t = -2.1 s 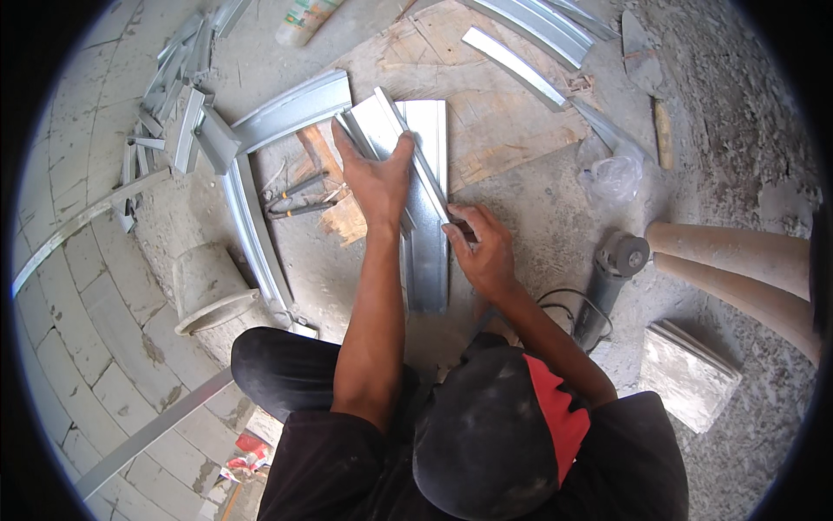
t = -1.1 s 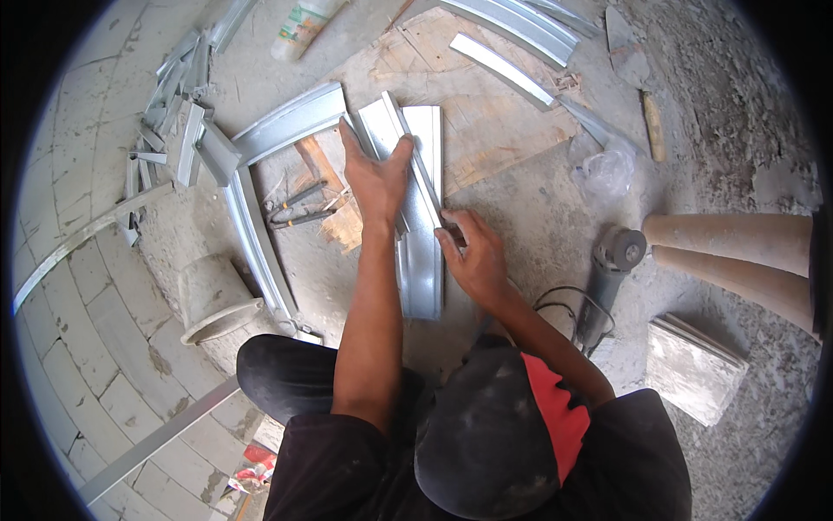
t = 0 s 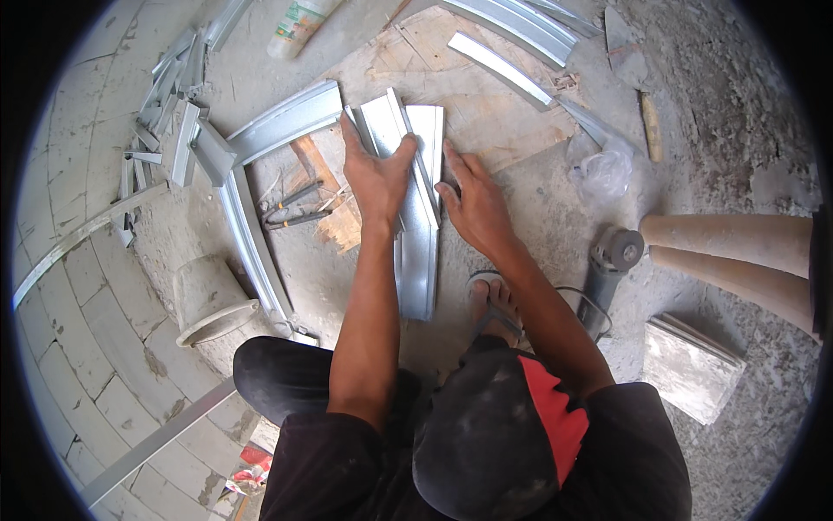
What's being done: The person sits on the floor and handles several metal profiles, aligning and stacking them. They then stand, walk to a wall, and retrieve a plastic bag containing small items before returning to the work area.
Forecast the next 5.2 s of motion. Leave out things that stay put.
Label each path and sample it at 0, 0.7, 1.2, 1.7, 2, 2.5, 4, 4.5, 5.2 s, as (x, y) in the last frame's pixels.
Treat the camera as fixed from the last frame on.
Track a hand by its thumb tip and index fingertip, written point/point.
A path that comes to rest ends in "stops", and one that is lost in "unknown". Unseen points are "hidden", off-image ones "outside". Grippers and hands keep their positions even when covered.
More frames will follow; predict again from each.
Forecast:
trowel with wooden handle: (638, 79) (638, 79) (638, 79) (638, 79) (638, 79) (638, 79) (496, 237) (582, 20) (582, 20)
right hand: (441, 187)/(451, 146) (441, 184)/(448, 140) (440, 185)/(446, 140) (440, 185)/(444, 142) (439, 182)/(445, 139) (452, 184)/(459, 146) (523, 263)/(521, 257) (648, 162)/(646, 154) (622, 172)/(619, 164)

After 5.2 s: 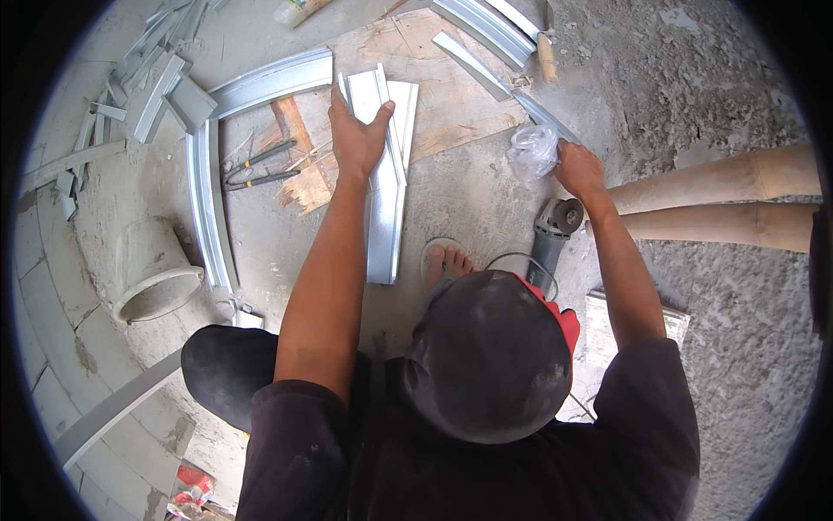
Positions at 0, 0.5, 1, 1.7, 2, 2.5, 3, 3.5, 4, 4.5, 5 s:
short silver metal channel: (374, 129) (370, 128) (371, 126) (372, 127) (370, 128) (307, 161) (307, 185) (307, 185) (307, 185) (307, 185) hidden
blue and white pen: hidden (606, 153) (423, 93) (415, 141) (446, 188) (507, 89) (463, 111) (463, 111) (463, 111) hidden hidden
left hand: (394, 106)/(332, 88) (388, 109)/(331, 91) (393, 107)/(335, 88) (394, 105)/(334, 86) (395, 109)/(331, 89) (336, 153)/(266, 130) unknown
right hand: (563, 160)/(560, 155) (609, 163)/(607, 154) (417, 97)/(416, 85) (418, 147)/(409, 132) (448, 198)/(440, 178) (488, 127)/(498, 92) (489, 276)/(507, 183) (431, 394)/(424, 341) (514, 433)/(501, 366) outside/(213, 515) outside

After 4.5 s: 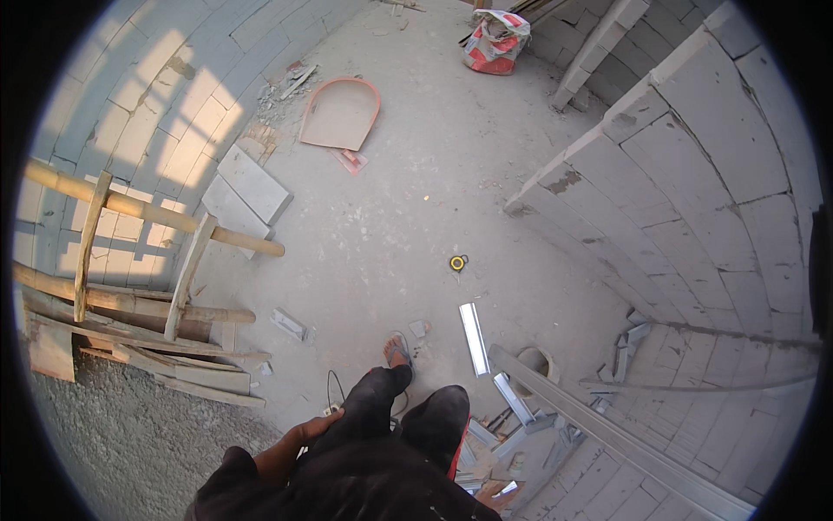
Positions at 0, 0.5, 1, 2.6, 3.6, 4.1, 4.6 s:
left hand: (345, 411)/(350, 418) (304, 317)/(326, 335) (320, 65)/(343, 93) outside outside outside outside
right hand: (489, 455)/(487, 455) (493, 296)/(496, 307) (472, 66)/(471, 72) outside outside outside outside

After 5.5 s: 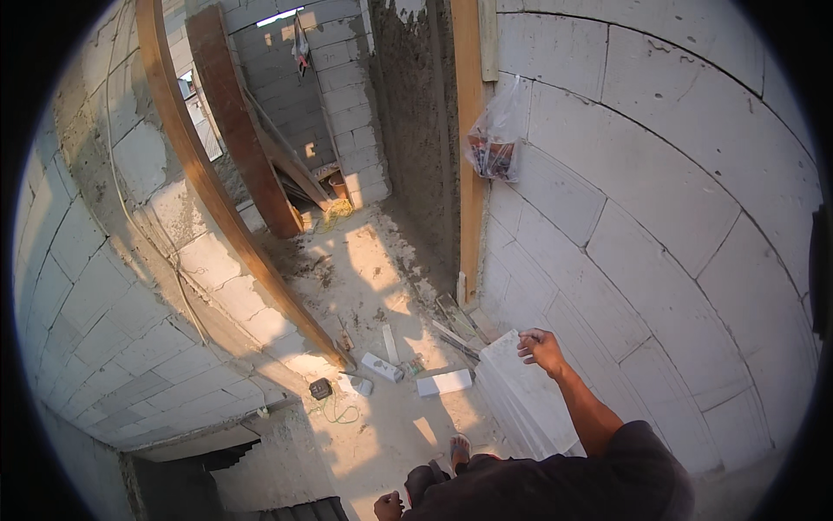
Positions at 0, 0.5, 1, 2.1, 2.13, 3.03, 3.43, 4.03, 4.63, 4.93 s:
clear plastic bag of drink cups: (496, 138) (496, 138) (495, 145) (471, 210) (468, 223) (427, 317) (396, 349) (403, 345) (406, 348) (392, 323)
left hand: (390, 492)/(393, 498) (391, 198)/(391, 192) (519, 99)/(510, 95) (505, 157)/(507, 166) (503, 172)/(505, 180) (409, 261)/(419, 269) (380, 269)/(384, 291) (371, 272)/(386, 282) (379, 271)/(391, 285) (381, 271)/(371, 295)
right hand: (523, 343)/(520, 341) (489, 420)/(496, 418) (510, 460)/(505, 461) (538, 257)/(542, 254) (528, 247)/(532, 242) (470, 326)/(472, 321) (389, 319)/(386, 320) (365, 329)/(361, 326) (399, 326)/(399, 322) (426, 320)/(423, 316)

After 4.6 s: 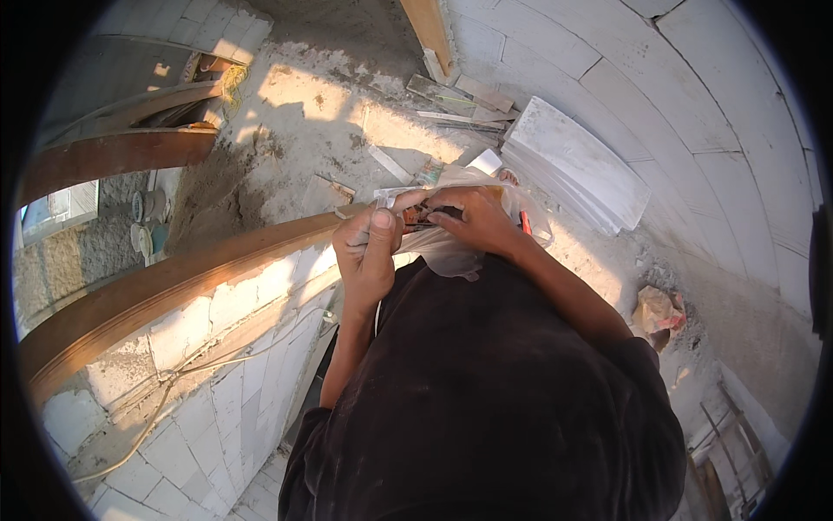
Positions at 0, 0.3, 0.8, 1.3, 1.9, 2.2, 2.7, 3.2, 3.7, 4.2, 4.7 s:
clear plastic bag of drink cups: (456, 228) (424, 224) (452, 222) (490, 217) (577, 142) (575, 151) (573, 160) (509, 176) (521, 178) (518, 161) (510, 155)
sealed cup of brown drink: hidden hidden hidden hidden hidden (599, 108) (618, 97) (599, 172) (606, 161) stops
thin dark wrapped straw: hidden (469, 188) (515, 205) (556, 179) (607, 146) (611, 114) (637, 144) (615, 189) (628, 167) (610, 157) (610, 154)
left hand: (380, 211)/(409, 203) (383, 206)/(393, 245) (415, 222)/(435, 208) (459, 182)/(478, 166) (555, 129)/(556, 121) (536, 122)/(536, 113) (531, 147)/(531, 143) (483, 194)/(479, 193) (489, 201)/(486, 202) (488, 177)/(484, 178) (505, 190)/(503, 188)
right hand: (437, 218)/(431, 208) (479, 200)/(468, 194) (478, 225)/(481, 218) (518, 234)/(527, 198) (560, 174)/(572, 159) (604, 133)/(613, 128) (631, 113)/(618, 126) (598, 168)/(602, 184) (617, 153)/(630, 172) (609, 162)/(611, 162) (609, 156)/(618, 148)

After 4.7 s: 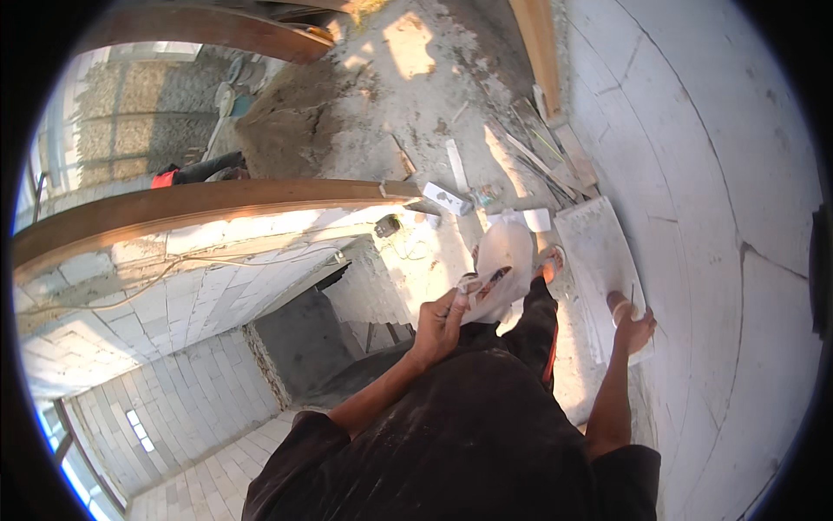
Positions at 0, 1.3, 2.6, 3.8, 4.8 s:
clear plastic bag of drink cups: (497, 267) (497, 366) outside (407, 503) (382, 316)
thin dark wrapped straw: (633, 302) (620, 374) hidden hidden hidden
left hand: (463, 298)/(472, 291) (494, 371)/(479, 368) outside/(460, 518) outside/(449, 512) (359, 328)/(376, 327)
right hand: (630, 302)/(645, 302) (464, 387)/(477, 376) (478, 381)/(472, 372) (479, 351)/(480, 344) (571, 234)/(578, 234)

